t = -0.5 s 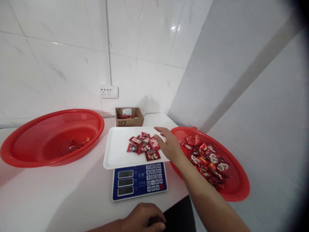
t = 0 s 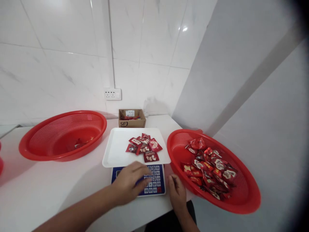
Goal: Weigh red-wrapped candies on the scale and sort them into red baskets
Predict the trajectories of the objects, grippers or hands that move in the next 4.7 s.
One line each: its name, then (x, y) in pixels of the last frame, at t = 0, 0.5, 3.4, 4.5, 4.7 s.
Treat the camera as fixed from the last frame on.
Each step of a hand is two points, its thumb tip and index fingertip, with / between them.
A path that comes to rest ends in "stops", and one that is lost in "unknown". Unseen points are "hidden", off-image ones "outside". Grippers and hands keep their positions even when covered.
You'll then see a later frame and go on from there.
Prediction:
red plastic basket: (64, 135) (64, 135) (7, 229) outside outside
red plastic basket: hidden (11, 148) (11, 148) (77, 130) (83, 129)
left hand: (150, 180)/(153, 176) (156, 159)/(151, 156) (16, 171)/(22, 158) unknown
right hand: (169, 177)/(167, 180) (173, 176)/(168, 180) (169, 183)/(169, 191) stops

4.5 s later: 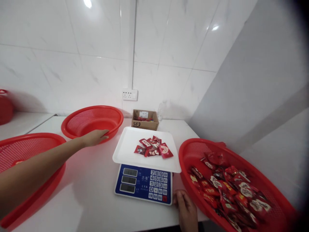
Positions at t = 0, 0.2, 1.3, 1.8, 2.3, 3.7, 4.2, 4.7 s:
red plastic basket: (92, 123) (101, 122) stops
pinkish-red candy packet: (165, 151) (165, 151) (165, 151) (165, 151) (166, 151) (106, 133) (106, 133) hidden
bunch of red candy packets: (143, 147) (143, 147) (138, 141) (120, 135) (100, 128) hidden hidden hidden

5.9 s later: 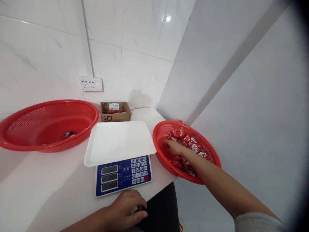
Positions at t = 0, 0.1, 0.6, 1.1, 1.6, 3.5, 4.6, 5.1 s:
maroon candy with white markings: hidden hidden (151, 131) (137, 137) stops
right hand: (168, 148)/(163, 146) (168, 145)/(164, 142) (145, 129)/(144, 120) (169, 159)/(160, 150) (170, 150)/(168, 153) (173, 153)/(170, 152) (158, 130)/(156, 129) (166, 161)/(158, 157)

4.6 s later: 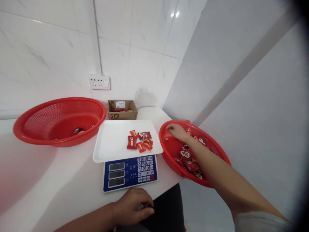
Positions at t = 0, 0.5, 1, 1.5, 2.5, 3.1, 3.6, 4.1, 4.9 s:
right hand: (165, 130)/(163, 129) (173, 161)/(165, 157) (178, 155)/(177, 157) (160, 128)/(157, 118) (179, 160)/(179, 163) (175, 140)/(176, 140) (148, 125)/(151, 127) (161, 133)/(160, 129) (150, 145)/(143, 140)

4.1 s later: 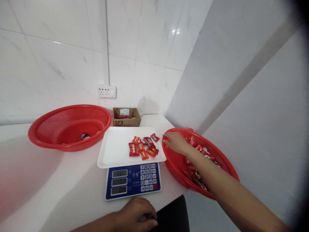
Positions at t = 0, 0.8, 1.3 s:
left hand: (156, 226)/(157, 222) (156, 226)/(158, 222) (148, 193)/(153, 191)
right hand: (165, 140)/(163, 137) (153, 152)/(147, 146) (164, 179)/(162, 187)

